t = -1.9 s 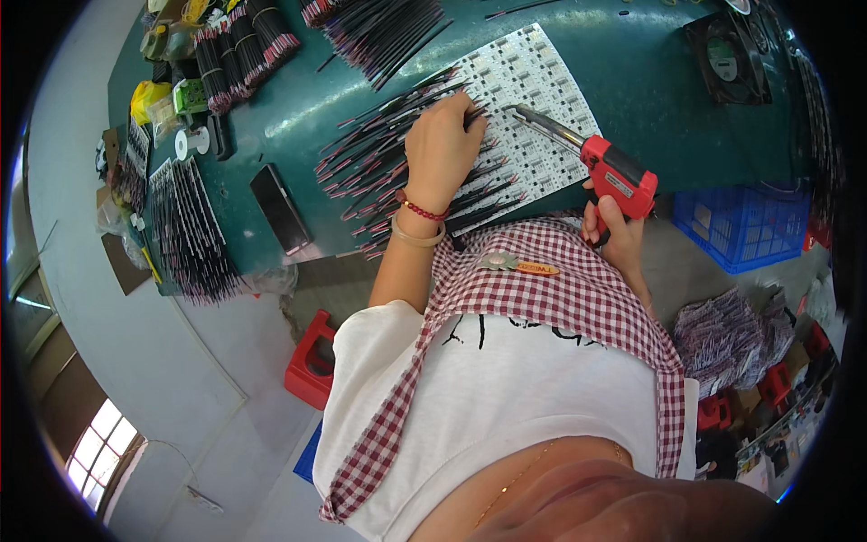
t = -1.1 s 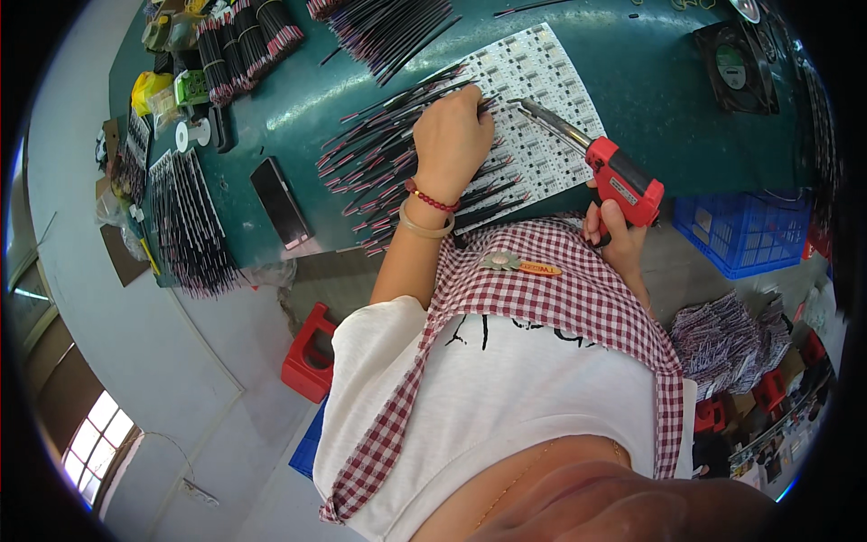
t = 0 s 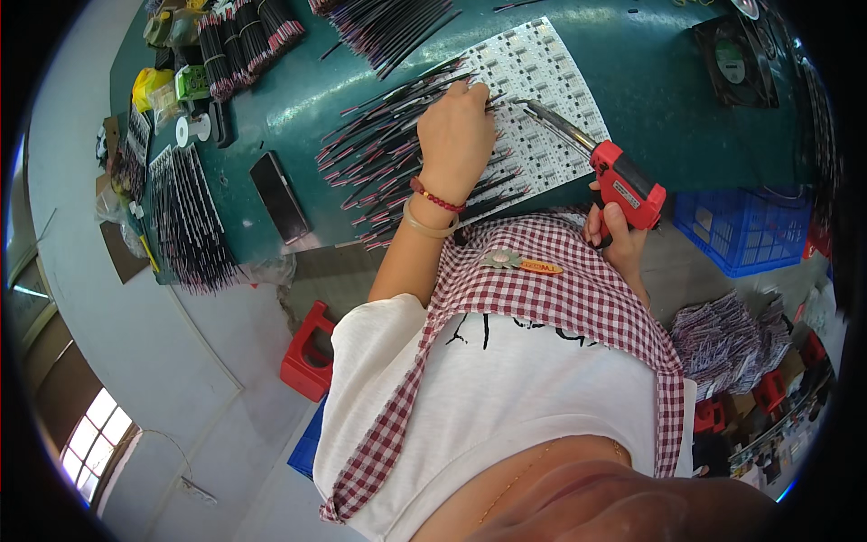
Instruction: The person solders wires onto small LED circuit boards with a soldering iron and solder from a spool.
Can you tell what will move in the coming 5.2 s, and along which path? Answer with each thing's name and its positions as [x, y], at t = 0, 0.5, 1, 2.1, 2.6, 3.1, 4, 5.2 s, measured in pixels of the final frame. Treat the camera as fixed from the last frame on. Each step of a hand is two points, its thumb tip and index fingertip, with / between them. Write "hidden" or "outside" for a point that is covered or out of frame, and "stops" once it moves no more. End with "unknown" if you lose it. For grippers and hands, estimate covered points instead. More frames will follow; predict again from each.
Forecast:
red soldering gun: [612, 169] [629, 177] [607, 174] [607, 182] [613, 186] [624, 186] [642, 136] [651, 125]
small bunch of black wires with red tips: [488, 103] [473, 103] [490, 119] [497, 119] [504, 120] [483, 123] [487, 137] [488, 126]
left hand: [487, 110]/[479, 105] [477, 104]/[469, 90] [495, 122]/[485, 120] [495, 124]/[488, 120] [495, 124]/[492, 122] [485, 131]/[476, 132] [490, 155]/[492, 148] [494, 133]/[489, 127]
right hand: [607, 201]/[595, 182] [623, 208]/[610, 191] [602, 207]/[592, 198] [601, 214]/[592, 208] [603, 220]/[595, 209] [616, 217]/[605, 198] [646, 162]/[617, 146] [653, 150]/[629, 136]

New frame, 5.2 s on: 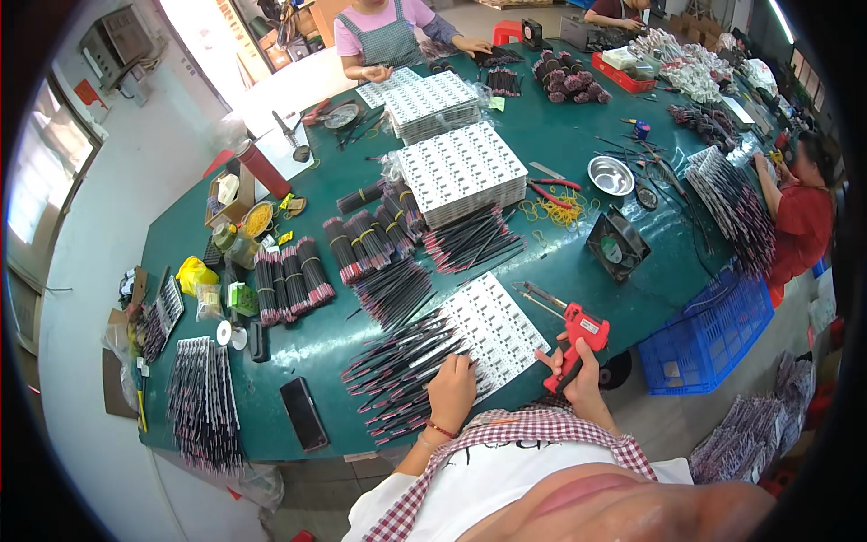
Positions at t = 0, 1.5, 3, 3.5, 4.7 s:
red soldering gun: [576, 322] [581, 323] [592, 342] [558, 367] [560, 371]
right hand: [582, 337]/[564, 338] [589, 334]/[567, 336] [600, 358]/[579, 353] [561, 388]/[551, 383] [564, 392]/[555, 388]

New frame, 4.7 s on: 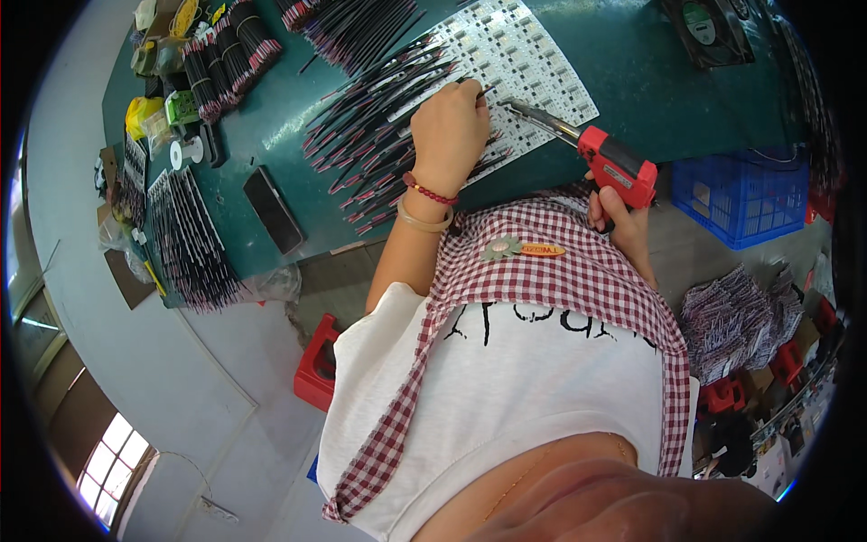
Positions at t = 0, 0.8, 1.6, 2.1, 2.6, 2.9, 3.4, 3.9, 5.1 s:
red soldering gun: [603, 152] [616, 157] [607, 169] [601, 174] [608, 175] [603, 179] [638, 177] [653, 181] [649, 168]
left hand: [478, 103]/[472, 104] [483, 104]/[475, 108] [493, 124]/[483, 127] [490, 122]/[484, 129] [492, 123]/[486, 128] [494, 124]/[487, 131] [491, 125]/[484, 127] [391, 11]/[381, 13] [382, 2]/outside
right hand: [605, 185]/[592, 173] [610, 191]/[599, 173] [606, 203]/[596, 192] [596, 210]/[591, 209] [605, 210]/[598, 201] [599, 216]/[597, 213] [629, 210]/[617, 187] [644, 213]/[632, 188] [641, 198]/[629, 177]

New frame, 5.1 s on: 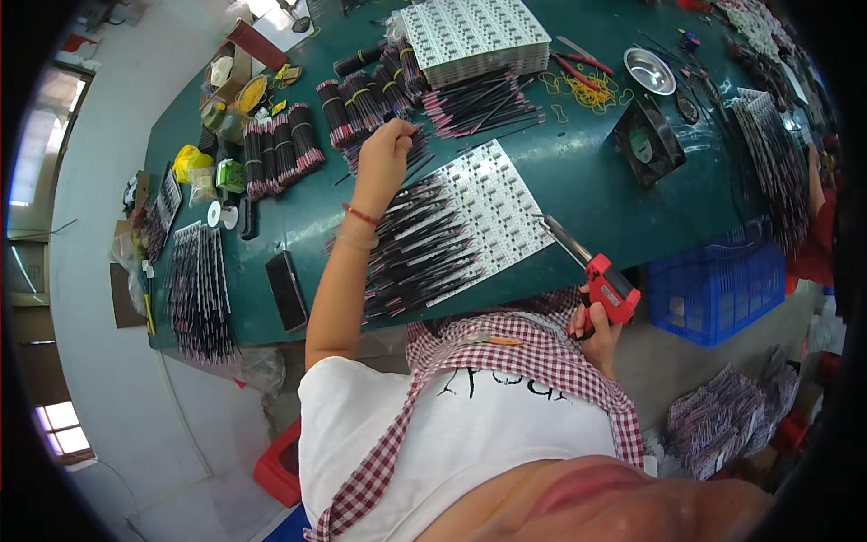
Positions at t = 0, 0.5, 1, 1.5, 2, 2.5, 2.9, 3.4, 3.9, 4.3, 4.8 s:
red soldering gun: [603, 276] [594, 281] [573, 296] [580, 299] [574, 304] [582, 303] [613, 288] [645, 284] [661, 273] [655, 267] [656, 259]
single black wire with red tip: [413, 130] [470, 257] [486, 261] [486, 259] [488, 264] [491, 258] [476, 258] hidden hidden hidden hidden
handful of black wires with red tips: hidden hidden hidden hidden hidden hidden hidden [522, 124] [467, 65] [471, 86] [467, 64]
left hand: [408, 138]/[408, 132] [478, 258]/[472, 257] [484, 263]/[477, 264] [484, 263]/[476, 265] [485, 268]/[478, 268] [487, 266]/[481, 265] [469, 279]/[478, 263] [517, 131]/[499, 112] [472, 77]/[466, 72] [486, 75]/[482, 76] [491, 66]/[485, 66]
right hand: [595, 302]/[587, 288] [594, 307]/[581, 296] [573, 321]/[564, 330] [575, 325]/[567, 323] [571, 331]/[568, 333] [575, 332]/[569, 329] [606, 312]/[592, 297] [641, 307]/[624, 290] [656, 297]/[639, 278] [652, 292]/[632, 273] [655, 284]/[630, 264]

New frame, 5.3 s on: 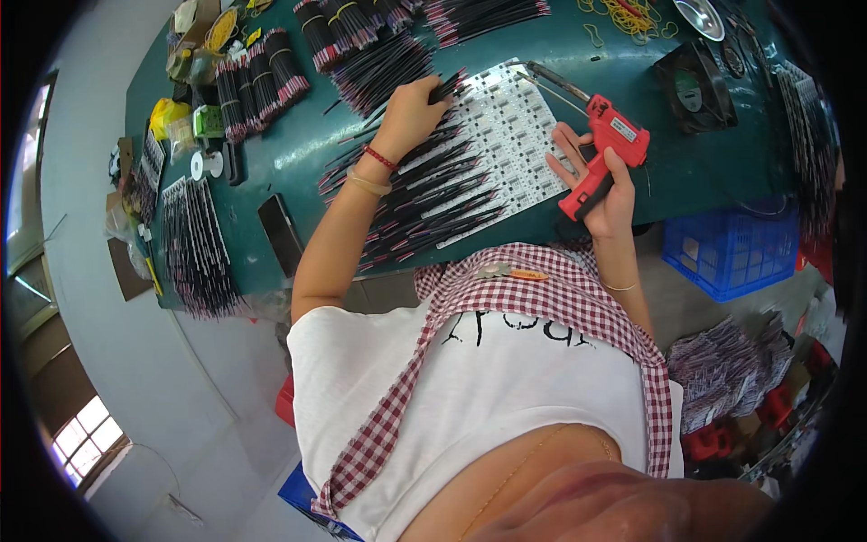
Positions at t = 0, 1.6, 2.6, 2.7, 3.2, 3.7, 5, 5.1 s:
red soldering gun: [606, 123] [575, 120] [582, 126] [576, 128] [575, 134] [596, 137] [582, 148] [579, 148]
white LED circuit board panel with wires: [489, 152] [499, 169] stops
handful of black wires with red tips: [443, 89] [454, 96] [456, 96] [456, 96] [460, 96] [461, 97] [471, 116] [471, 116]
left hand: [452, 99]/[439, 94] [461, 108]/[447, 111] [464, 108]/[451, 108] [464, 108]/[452, 107] [467, 108]/[455, 108] [468, 107]/[455, 102] [482, 120]/[465, 124] [482, 120]/[465, 124]
right hand: [611, 149]/[587, 137] [575, 153]/[568, 146] [580, 161]/[571, 156] [578, 161]/[570, 154] [573, 168]/[572, 173] [595, 174]/[584, 162] [581, 179]/[574, 182] [578, 181]/[574, 190]

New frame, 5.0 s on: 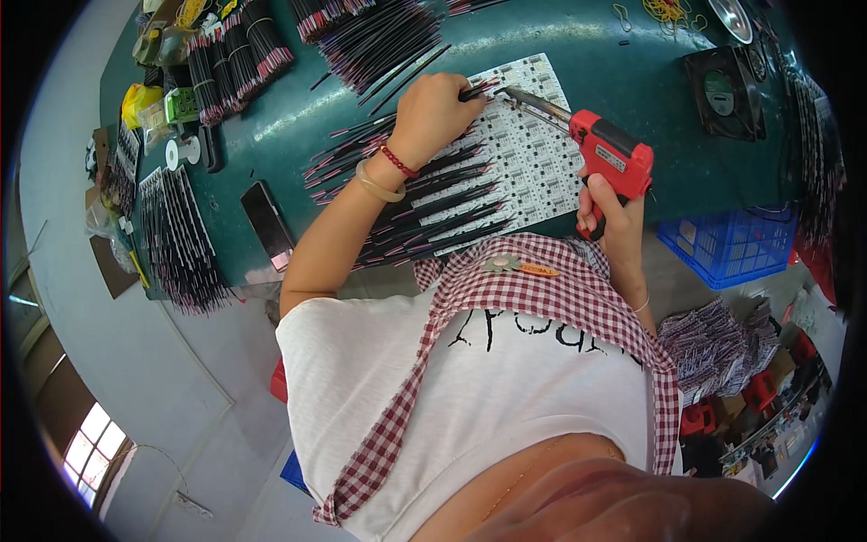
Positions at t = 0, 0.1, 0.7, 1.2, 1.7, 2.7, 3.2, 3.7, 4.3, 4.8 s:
red soldering gun: [596, 140] [592, 140] [604, 143] [593, 149] [606, 148] [618, 159] [634, 163] [613, 164] [596, 167] [608, 168]
handful of black wires with red tips: [471, 92] [471, 93] [472, 91] [473, 89] [474, 86] [476, 86] [406, 123] [475, 111] stops
left hand: [483, 98]/[463, 101] [483, 98]/[463, 101] [485, 98]/[465, 99] [483, 98]/[463, 98] [486, 96]/[462, 97] [487, 101]/[462, 97] [420, 118]/[401, 104] [487, 122]/[468, 119] stops
right hand: [593, 174]/[583, 175] [589, 175]/[584, 184] [597, 181]/[588, 169] [586, 187]/[581, 189] [599, 184]/[591, 177] [608, 195]/[598, 178] [623, 196]/[614, 178] [607, 201]/[596, 185] [589, 204]/[585, 214] [601, 203]/[593, 206]

